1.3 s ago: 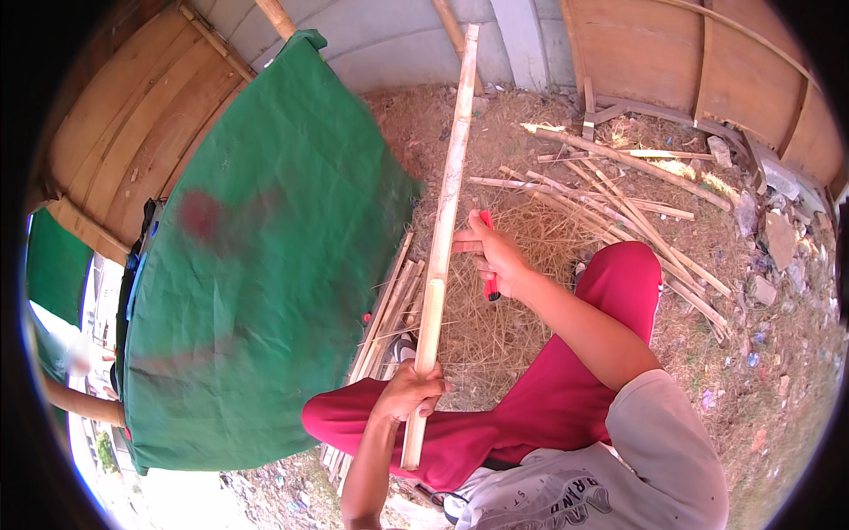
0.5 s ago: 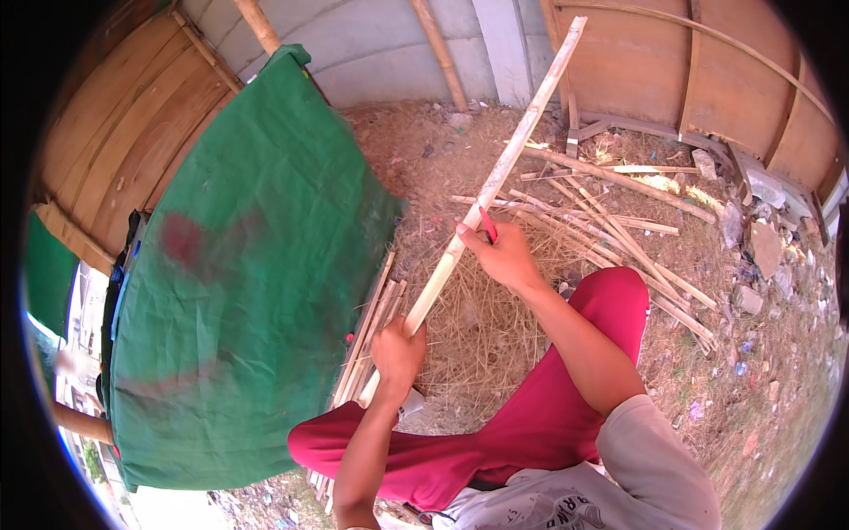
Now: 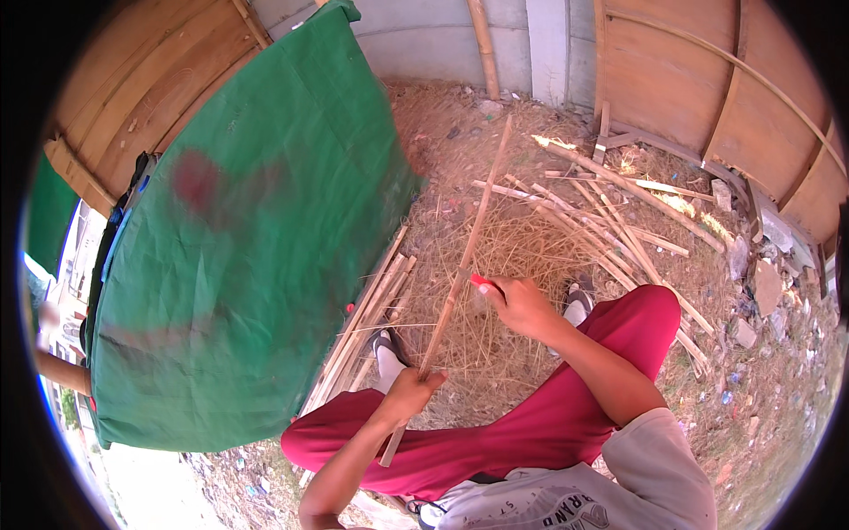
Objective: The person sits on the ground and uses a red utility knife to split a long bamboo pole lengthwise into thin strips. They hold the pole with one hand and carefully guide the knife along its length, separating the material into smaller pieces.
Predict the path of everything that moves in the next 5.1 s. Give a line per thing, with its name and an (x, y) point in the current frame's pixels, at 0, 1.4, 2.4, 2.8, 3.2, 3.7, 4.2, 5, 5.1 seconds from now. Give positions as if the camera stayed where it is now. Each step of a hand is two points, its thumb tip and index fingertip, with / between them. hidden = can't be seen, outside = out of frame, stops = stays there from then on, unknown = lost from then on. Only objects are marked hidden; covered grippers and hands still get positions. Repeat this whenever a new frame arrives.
red utility knife: (486, 284) (528, 250) (510, 276) (513, 268) (489, 303) (547, 250) (557, 231) (620, 237) (633, 242)
long bamboo strip: (459, 281) (464, 353) (464, 362) (453, 350) (452, 346) (478, 377) (443, 338) hidden hidden
left hand: (446, 371)/(438, 390) (399, 503)/(387, 508) (407, 522)/(402, 526) (398, 519)/(392, 524) (396, 508)/(398, 508) outside (326, 487)/(327, 492) (265, 518)/(262, 521) (277, 480)/(272, 482)
right hand: (484, 286)/(488, 289) (526, 255)/(540, 260) (505, 280)/(518, 282) (501, 269)/(510, 273) (481, 307)/(485, 303) (544, 253)/(559, 260) (550, 230)/(549, 251) (610, 222)/(603, 243) (617, 223)/(610, 245)

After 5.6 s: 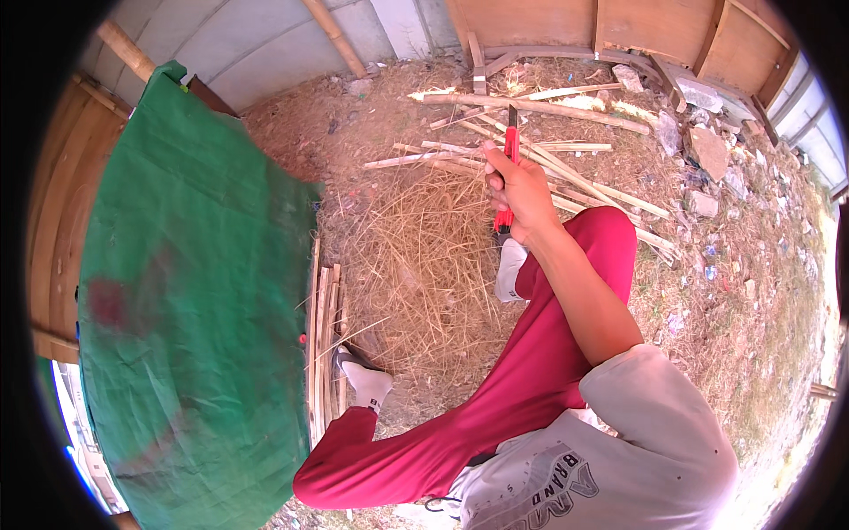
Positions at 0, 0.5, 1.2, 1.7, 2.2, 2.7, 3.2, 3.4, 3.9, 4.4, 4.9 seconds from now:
red utility knife: (509, 162) (508, 167) (506, 171) (509, 171) (509, 172) (499, 174) (488, 185) (489, 187) (422, 275) (405, 323) (408, 329)
long bamboo strip: hidden hidden (334, 529) hidden hidden hidden (152, 508) (195, 322) (385, 321) (399, 289) (387, 273)
right hand: (489, 147)/(492, 173) (488, 152)/(492, 177) (484, 155)/(489, 179) (489, 155)/(493, 178) (489, 158)/(494, 181) (480, 162)/(486, 185) (465, 176)/(474, 198) (464, 183)/(472, 205) (415, 281)/(420, 274) (403, 334)/(403, 322) (407, 340)/(413, 322)

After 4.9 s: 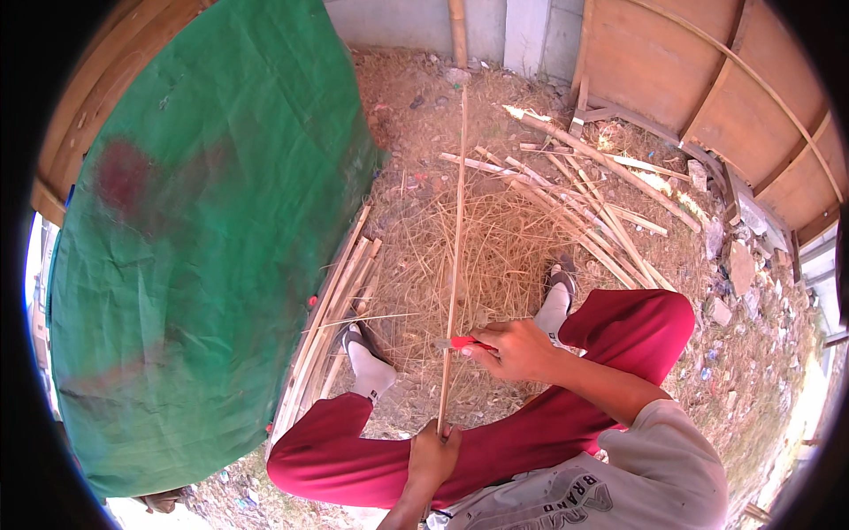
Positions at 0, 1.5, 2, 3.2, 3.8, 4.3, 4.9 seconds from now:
red utility knife: (471, 343) (455, 357) (534, 256) (566, 243) (461, 379) (525, 270) (555, 214)
long bamboo strip: (455, 276) (446, 290) (473, 305) (513, 272) (451, 311) (475, 348) (478, 365)
left hand: (459, 428)/(445, 438) (444, 436)/(434, 449) (447, 456)/(437, 464) (425, 496)/(418, 489) (425, 480)/(418, 483) (414, 514)/(408, 506) outside/(390, 529)
right hand: (469, 354)/(475, 337) (458, 368)/(464, 351) (519, 265)/(533, 269) (559, 250)/(565, 253) (460, 390)/(468, 369) (524, 275)/(530, 273) (555, 215)/(564, 218)

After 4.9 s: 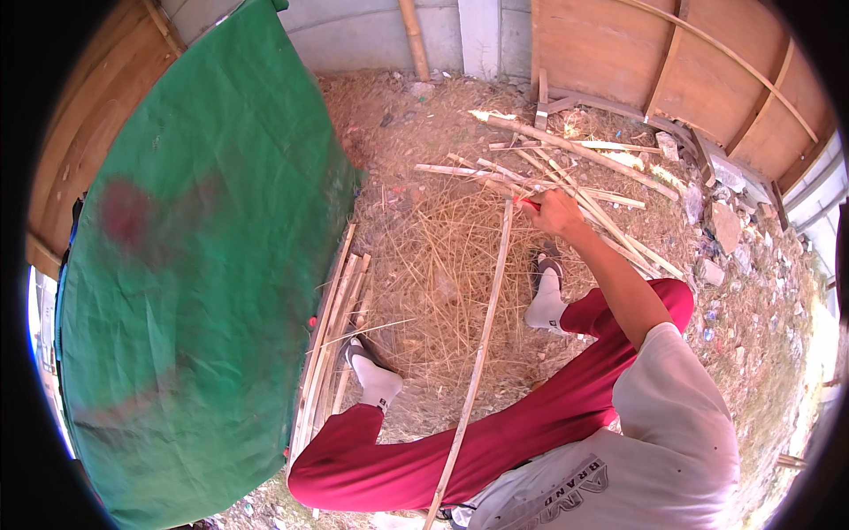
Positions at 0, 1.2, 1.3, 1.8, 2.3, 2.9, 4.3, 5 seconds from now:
red utility knife: (527, 203) (525, 252) (521, 253) (500, 260) (555, 213) (590, 207) (500, 266) (460, 313)
long bamboo strip: (479, 360) (412, 321) (417, 323) (436, 333) (426, 275) (444, 262) (412, 315) (434, 356)
left hand: outside (321, 503)/(323, 509) (320, 502)/(321, 507) (328, 500)/(315, 497) (342, 489)/(308, 504) (346, 493)/(344, 493) (376, 424)/(401, 448) (412, 432)/(428, 457)
right hand: (526, 204)/(536, 206) (498, 244)/(500, 262) (494, 238)/(490, 254) (472, 241)/(473, 245) (550, 182)/(539, 178) (598, 179)/(585, 165) (499, 271)/(492, 262) (463, 321)/(464, 310)

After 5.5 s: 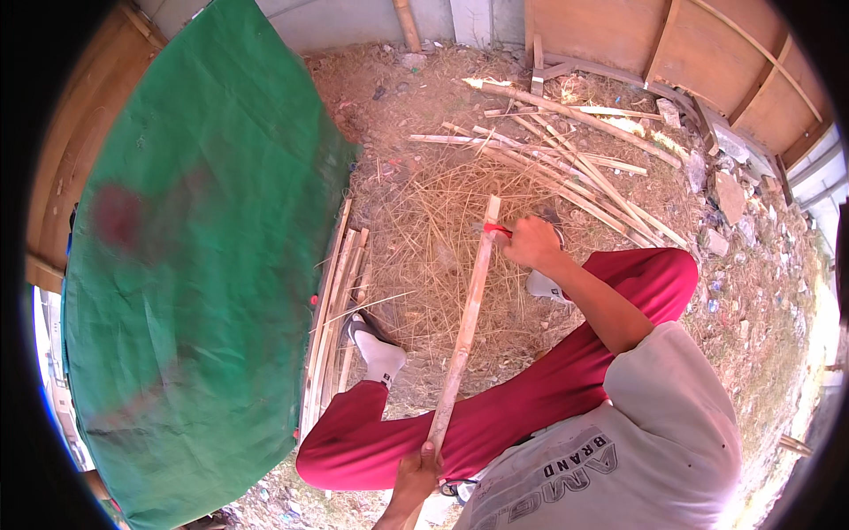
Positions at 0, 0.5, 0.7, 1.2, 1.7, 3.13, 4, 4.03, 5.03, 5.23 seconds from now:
red utility knife: (499, 229) (465, 297) (468, 299) (485, 275) (495, 262) (509, 241) (508, 250) (494, 271) (500, 265) (478, 298)
long bamboo strip: (459, 358) (443, 329) (445, 340) (454, 353) (461, 360) (470, 366) (460, 348) (449, 342) (441, 327) (446, 314)
left hand: (426, 439)/(441, 463) (423, 411)/(439, 434) (426, 414)/(439, 437) (434, 434)/(446, 456) (435, 437)/(442, 454) (441, 452)/(450, 471) (433, 441)/(440, 455) (429, 437)/(437, 452) (425, 426)/(426, 437) (427, 421)/(427, 431)
right hand: (500, 232)/(507, 231) (465, 306)/(471, 296) (470, 308)/(474, 298) (488, 285)/(490, 278) (503, 264)/(510, 262) (510, 247)/(524, 248) (504, 265)/(509, 260) (497, 273)/(500, 268) (495, 272)/(496, 269) (475, 305)/(478, 297)

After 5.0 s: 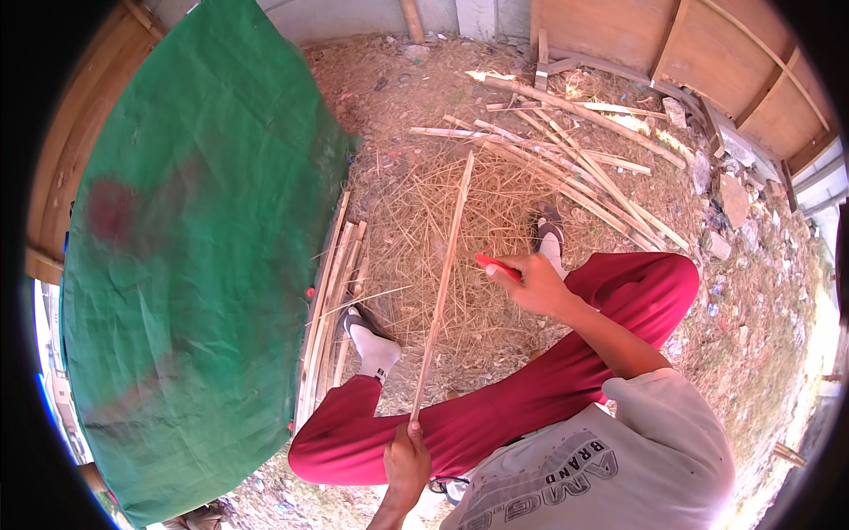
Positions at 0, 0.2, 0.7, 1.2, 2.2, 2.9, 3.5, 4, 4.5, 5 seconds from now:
red utility knife: (496, 264) (472, 297) (508, 236) (457, 303) (471, 277) (497, 233) (459, 316) (461, 295) (460, 292) (528, 192)
long bamboo strip: (435, 325) (441, 312) (461, 361) (436, 309) (446, 332) (409, 349) (430, 333) (434, 342) (435, 349) (486, 347)
left hand: (416, 423)/(418, 434) (419, 418)/(418, 428) (428, 453)/(428, 465) (415, 416)/(422, 429) (422, 432)/(426, 447) (396, 440)/(420, 462) (410, 415)/(428, 447) (418, 430)/(426, 461) (420, 442)/(421, 471) (442, 468)/(444, 498)
right hand: (491, 271)/(493, 268) (470, 304)/(473, 296) (508, 239)/(516, 239) (456, 317)/(462, 302) (476, 287)/(486, 275) (491, 238)/(496, 242) (458, 327)/(462, 314) (460, 306)/(461, 292) (463, 285)/(463, 275) (517, 190)/(524, 195)

